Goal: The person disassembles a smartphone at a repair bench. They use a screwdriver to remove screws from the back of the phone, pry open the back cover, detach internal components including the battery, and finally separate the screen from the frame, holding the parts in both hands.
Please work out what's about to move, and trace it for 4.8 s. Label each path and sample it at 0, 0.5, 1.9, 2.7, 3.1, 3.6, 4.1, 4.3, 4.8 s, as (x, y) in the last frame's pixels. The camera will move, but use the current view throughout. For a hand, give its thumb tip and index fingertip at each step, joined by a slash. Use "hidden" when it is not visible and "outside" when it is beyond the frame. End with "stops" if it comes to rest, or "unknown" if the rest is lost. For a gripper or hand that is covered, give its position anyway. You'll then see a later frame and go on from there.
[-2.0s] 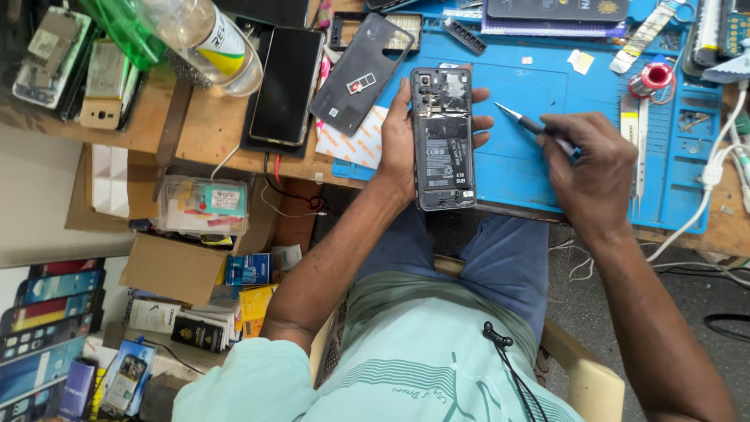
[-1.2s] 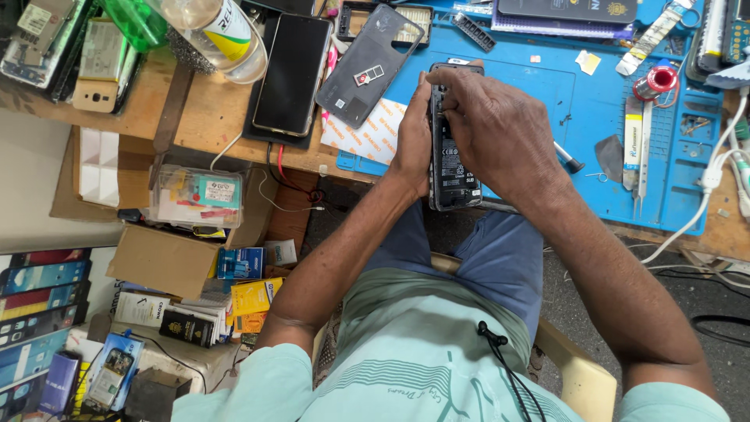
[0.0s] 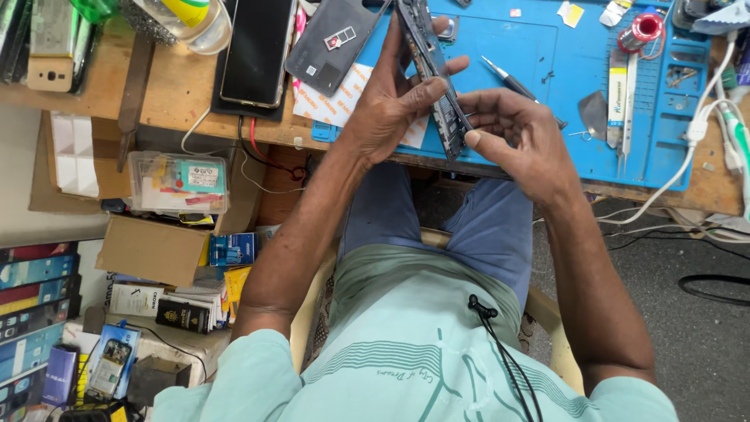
opened smartphone: (431, 76) (449, 64) (489, 52) (478, 59) (474, 63) (470, 52) (456, 59) (455, 63) (444, 79)
black phone midframe: (434, 73) (446, 54) (524, 24) hidden hidden (509, 23) (489, 51) (488, 54) (484, 76)
left hand: (440, 91)/(409, 6) (343, 24)/(456, 6) (491, 86)/outside (513, 4)/outside (506, 2)/outside (498, 4)/outside (470, 7)/outside (469, 14)/outside (455, 18)/outside
right hand: (469, 139)/(463, 101) (499, 119)/(507, 22) (534, 15)/outside (508, 44)/outside (503, 63)/outside (506, 64)/outside (502, 83)/(515, 6) (481, 118)/(487, 64) (483, 123)/(484, 72)

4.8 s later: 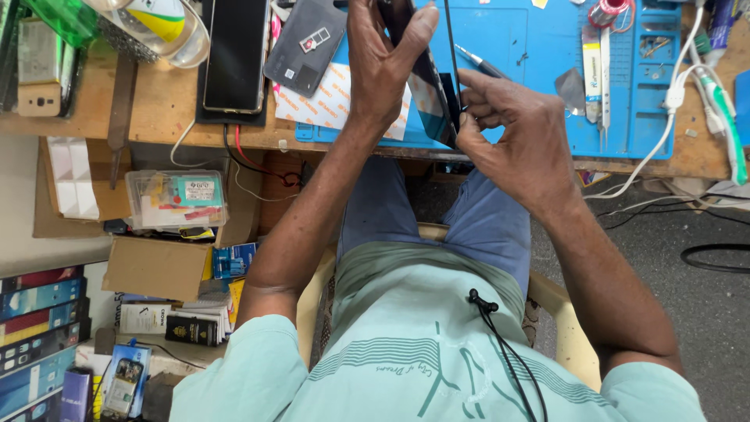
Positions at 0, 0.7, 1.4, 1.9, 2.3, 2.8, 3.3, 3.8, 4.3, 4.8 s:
opened smartphone: (427, 80) (422, 82) (390, 71) (401, 95) (411, 94) (410, 95) (413, 98) (412, 93) (429, 72) (446, 51)
black phone midframe: (452, 73) (447, 83) (398, 80) (418, 75) (423, 68) outside outside outside stops
black ribbon flex cable: hidden hidden hidden hidden hidden (408, 98) (400, 96) (399, 93) (429, 77) (458, 61)
left hand: (429, 20)/outside (412, 20)/(395, 37) (336, 44)/outside (346, 26)/outside (351, 29)/outside (343, 31)/outside (350, 23)/outside (337, 35)/outside (339, 79)/(393, 22) (403, 41)/(464, 15)
right hand: (467, 118)/(462, 69) (476, 128)/(463, 88) (409, 158)/(457, 66) (450, 107)/(447, 56) (451, 91)/(450, 50) (476, 38)/(477, 2) outside (483, 133)/(484, 90) unknown

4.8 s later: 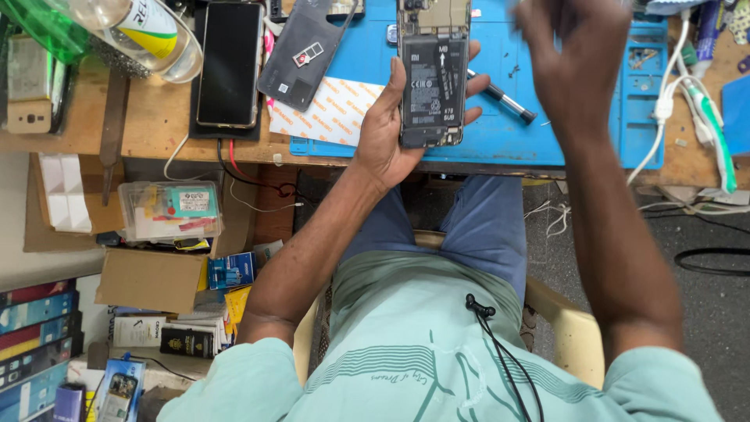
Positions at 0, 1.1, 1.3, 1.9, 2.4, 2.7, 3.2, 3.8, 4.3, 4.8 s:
opened smartphone: (434, 70) (428, 29) (396, 53) (403, 48) (401, 32) (394, 47) (400, 56) (403, 60) (418, 45) (423, 48)
light blue cloth: (677, 5) (677, 5) (677, 5) outside (387, 54) (392, 107) (477, 29) (589, 39) stops
black ribbon flex cable: (445, 80) hidden hidden hidden (416, 42) (409, 57) (413, 60) (417, 63) (436, 56) (439, 55)
left hand: (391, 60)/(450, 35) (367, 49)/(430, 39) (347, 57)/(408, 26) (359, 49)/(412, 17) (356, 63)/(408, 32) (346, 48)/(398, 16) (349, 54)/(405, 26) (404, 63)/(412, 32) (439, 76)/(429, 34) (444, 77)/(436, 45)
right hand: outside (371, 157)/(397, 50) (440, 135)/(452, 67) outside (365, 170)/(376, 68) (379, 209)/(395, 115) (482, 63)/(493, 4) (524, 92)/(527, 68) (468, 63)/(469, 10) (445, 33)/outside

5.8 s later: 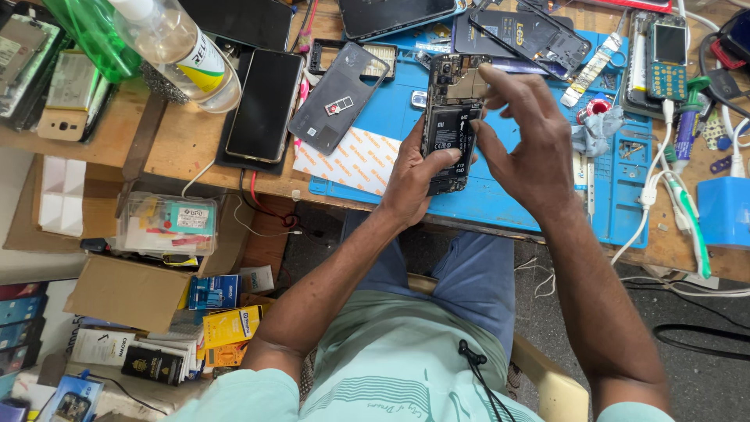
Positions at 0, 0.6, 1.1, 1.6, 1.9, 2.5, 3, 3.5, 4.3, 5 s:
opened smartphone: (452, 122) (450, 124) (439, 129) (440, 131) (441, 133) (440, 128) (441, 130) (442, 136) stops
black ribbon flex cable: (465, 135) (469, 180) (452, 131) (453, 129) (454, 133) (462, 136) (533, 104) (520, 122) stops
left hand: (456, 155)/(461, 116) (434, 130)/(461, 108) (416, 121)/(446, 101) (412, 120)/(448, 105) (414, 123)/(450, 103) (411, 118)/(446, 99) (405, 117)/(452, 97) (403, 121)/(453, 109) (401, 116)/(453, 108) (404, 116)/(458, 105)
right hand: (470, 121)/(484, 63) (470, 202)/(480, 204) (485, 172)/(491, 156) (459, 177)/(462, 159) (458, 177)/(457, 161) (483, 161)/(489, 154) (568, 125)/(586, 106) (484, 188)/(486, 181) (470, 179)/(474, 176) (469, 185)/(473, 180)

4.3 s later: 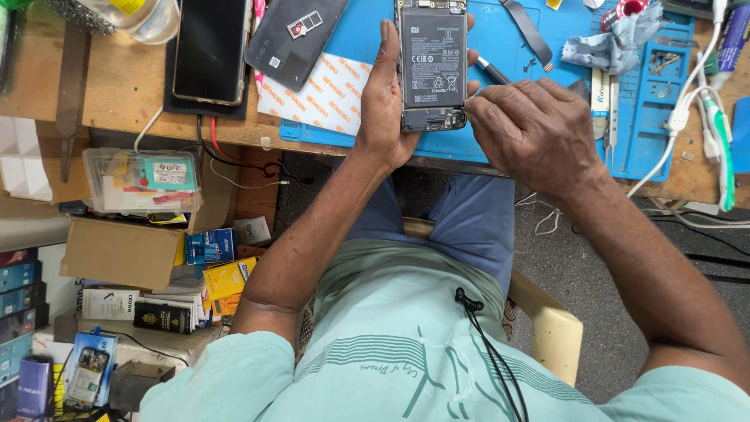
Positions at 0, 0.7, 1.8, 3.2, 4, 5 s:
opened smartphone: (434, 56) (437, 58) (421, 124) (441, 117) (437, 121) (423, 117)
left hand: (382, 32)/(447, 17) (386, 32)/(454, 13) (369, 125)/(309, 45) (439, 172)/(455, 84) (435, 176)/(455, 92) (419, 163)/(423, 55)
right hand: (468, 109)/(472, 105) (467, 116)/(471, 110) (454, 179)/(503, 82) (666, 137)/(685, 114) (664, 156)/(687, 129) (629, 139)/(636, 117)

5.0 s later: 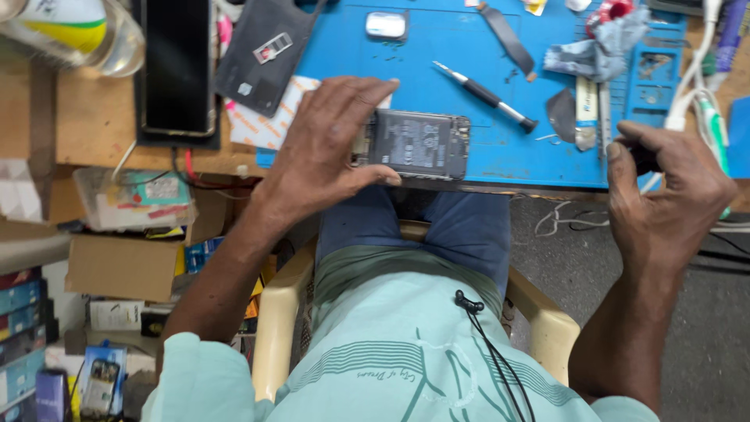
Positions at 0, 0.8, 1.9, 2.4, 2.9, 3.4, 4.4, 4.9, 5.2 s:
opened smartphone: (398, 143) (406, 127) (416, 93) (417, 93) (419, 92) (416, 97) (426, 98) (421, 100) (390, 90)
left hand: (398, 188)/(393, 81) (362, 166)/(332, 49) (347, 77)/(441, 70) (351, 74)/(441, 63) (357, 78)/(443, 67) (365, 80)/(445, 65) (365, 76)/(458, 65) (355, 71)/(454, 68) (324, 78)/(401, 48)
right hand: (617, 152)/(623, 131) (446, 181)/(474, 94) (441, 68)/(419, 8) (437, 66)/(433, 8) (442, 68)/(443, 12) (447, 72)/(428, 19) (461, 57)/outside (481, 47)/(505, 1) (513, 133)/(534, 105)

